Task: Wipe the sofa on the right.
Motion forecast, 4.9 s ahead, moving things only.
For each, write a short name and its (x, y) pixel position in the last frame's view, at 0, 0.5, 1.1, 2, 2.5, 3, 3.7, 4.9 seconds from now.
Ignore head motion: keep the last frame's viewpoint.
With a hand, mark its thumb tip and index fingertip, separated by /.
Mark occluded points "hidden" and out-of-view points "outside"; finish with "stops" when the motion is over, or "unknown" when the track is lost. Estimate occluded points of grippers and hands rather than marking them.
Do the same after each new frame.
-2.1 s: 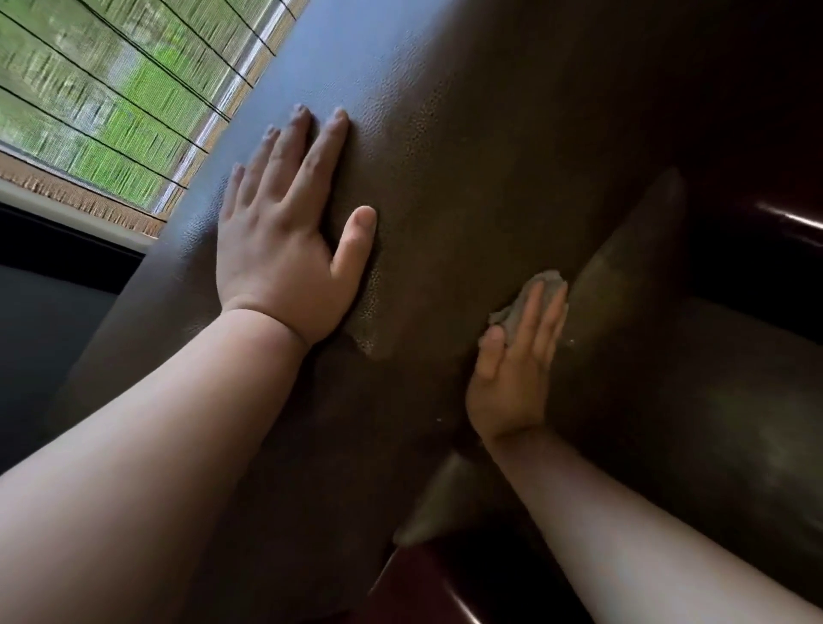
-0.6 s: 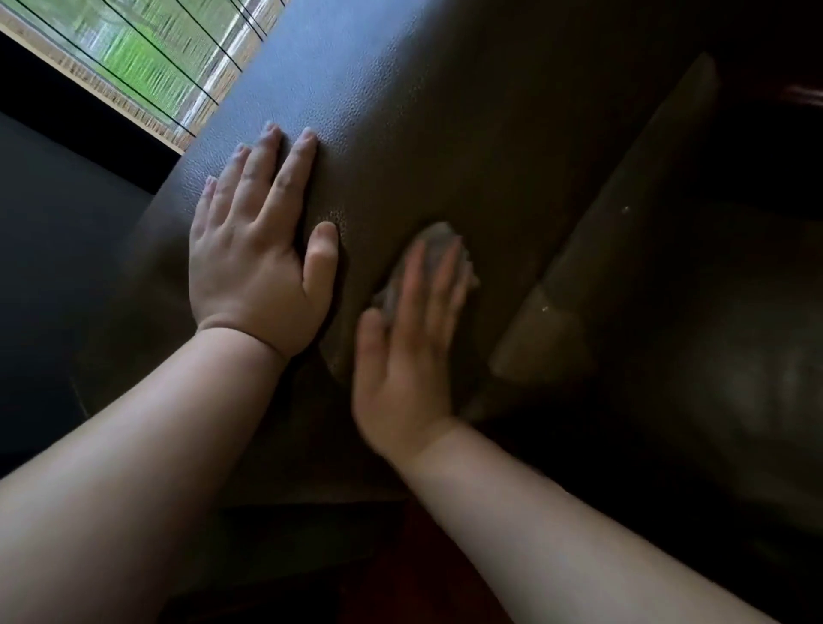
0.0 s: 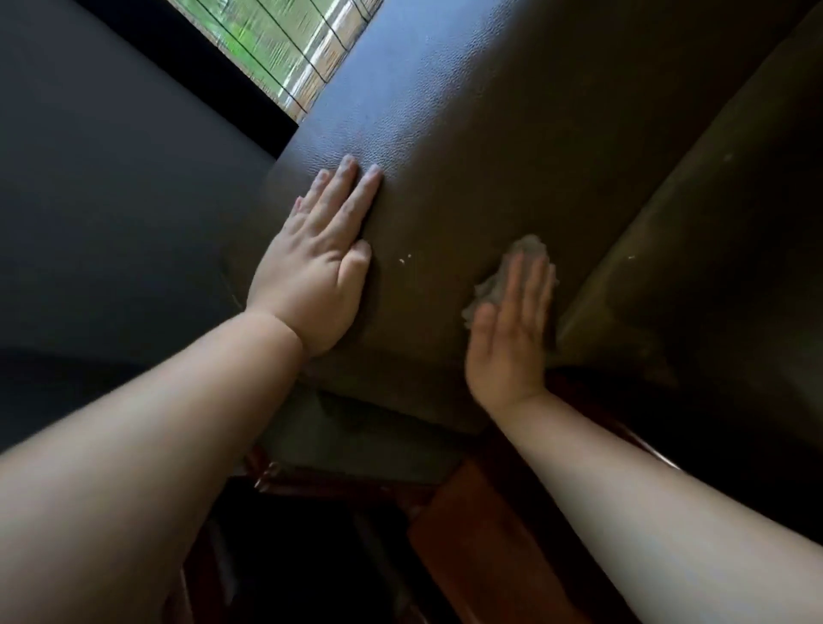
small gray cleaning cloth: (512, 280) (509, 259) (401, 379) (592, 318) (643, 257) (692, 194) (714, 175) (798, 69)
left hand: (362, 237)/(370, 162) (363, 244)/(363, 169) (382, 239)/(360, 168) (384, 247)/(360, 177) (588, 207)/(626, 133) (590, 212)/(633, 135) (593, 207)/(627, 135) (663, 108)/(702, 10)
right hand: (492, 294)/(519, 250) (489, 272)/(523, 235) (355, 408)/(396, 357) (562, 345)/(605, 291) (591, 293)/(619, 233) (636, 231)/(656, 183) (652, 206)/(678, 161) (734, 99)/(757, 59)

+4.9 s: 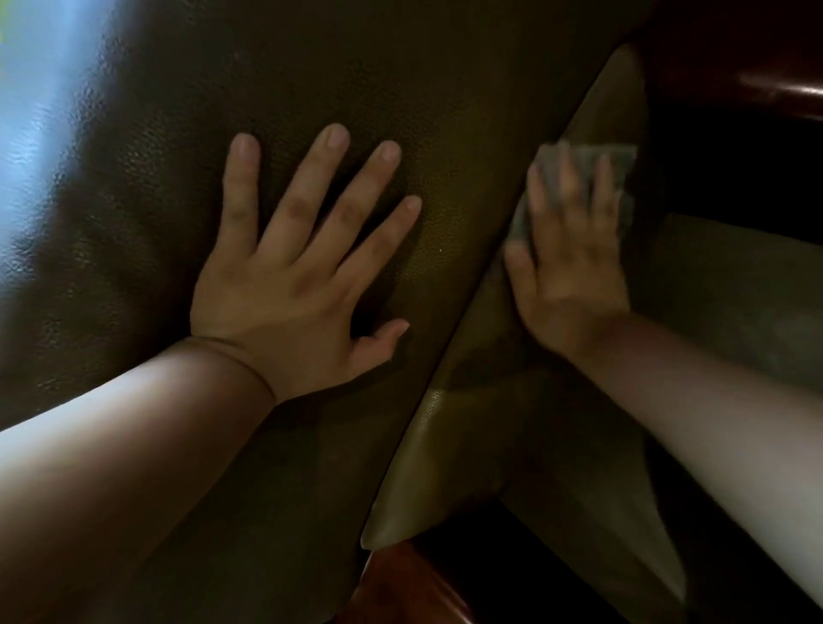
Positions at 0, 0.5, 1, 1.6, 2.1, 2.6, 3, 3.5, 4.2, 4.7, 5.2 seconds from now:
small gray cleaning cloth: (579, 190) (629, 141) (626, 208) (581, 258) (485, 378) (438, 459) (427, 482) (498, 488) (575, 382) (595, 320) (619, 284)
left hand: (396, 304)/(397, 185) (398, 304)/(392, 194) (394, 308)/(391, 202) (393, 290)/(390, 187) (401, 293)/(390, 188) (311, 558)/(316, 471) (320, 532)/(327, 466) (374, 525)/(358, 452) (494, 432)/(503, 365) (497, 430)/(503, 366) (567, 339)/(568, 259)
right hand: (511, 234)/(536, 168) (582, 170)/(618, 114) (579, 227)/(623, 176) (512, 277)/(575, 220) (418, 414)/(455, 346) (369, 498)/(405, 430) (370, 514)/(404, 452) (453, 493)/(491, 448) (537, 386)/(585, 351) (553, 340)/(587, 293) (591, 292)/(637, 247)

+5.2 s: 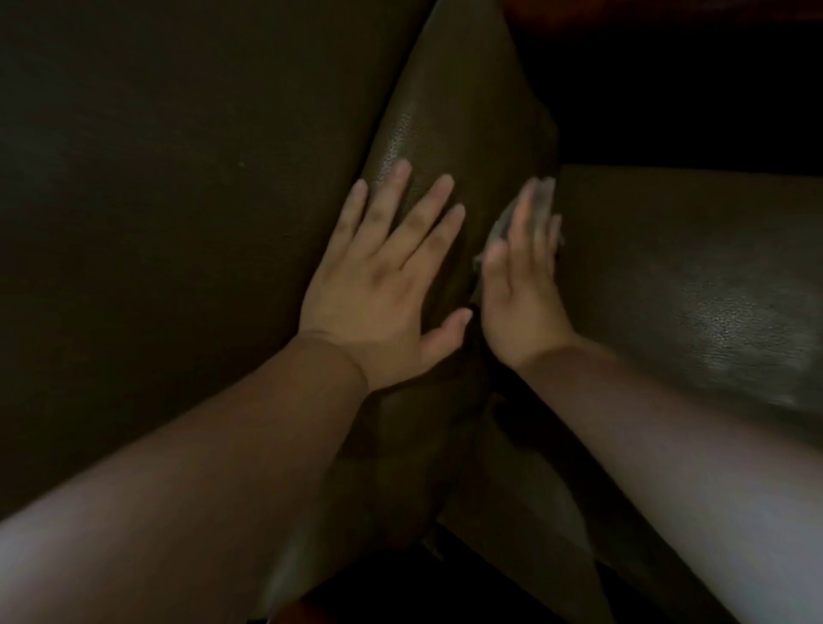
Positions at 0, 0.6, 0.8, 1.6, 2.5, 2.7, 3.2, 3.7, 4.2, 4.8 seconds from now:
small gray cleaning cloth: (514, 226) (524, 230) (542, 171) (527, 201) (721, 354) outside hidden hidden hidden hidden
left hand: (463, 294)/(450, 199) (448, 298)/(442, 212) (447, 297)/(442, 216) (446, 296)/(433, 212) (780, 610)/(666, 529) outside unknown
right hand: (486, 239)/(525, 181) (507, 226)/(553, 195) (529, 163)/(564, 149) (515, 207)/(549, 148) (679, 354)/(717, 341) outside unknown

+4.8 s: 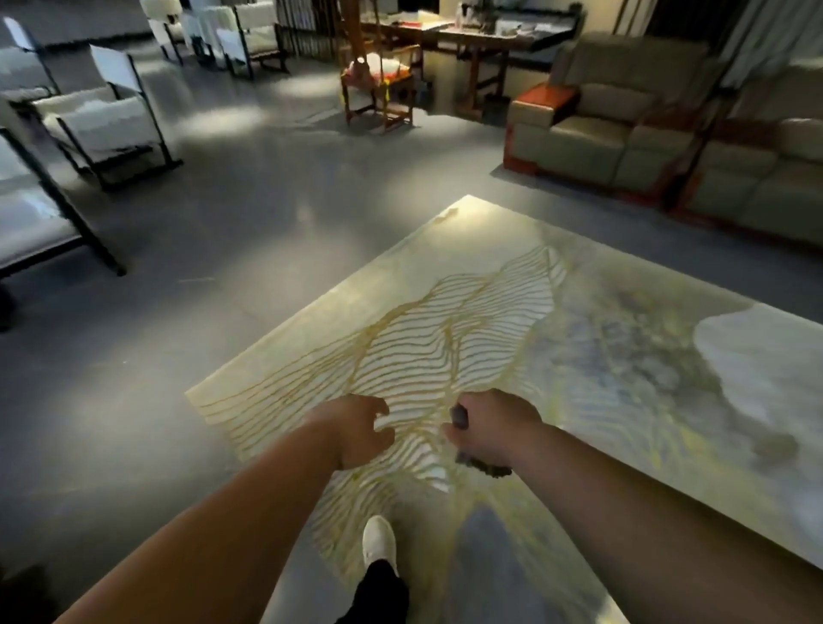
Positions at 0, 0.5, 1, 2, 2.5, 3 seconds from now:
small gray cleaning cloth: (469, 440) (587, 339) (740, 335) outside outside outside
left hand: (399, 429)/(389, 408) (531, 314)/(522, 305) (679, 294)/(668, 290) outside outside outside
right hand: (443, 424)/(470, 427) (569, 320)/(589, 329) (724, 312)/(745, 326) outside outside outside

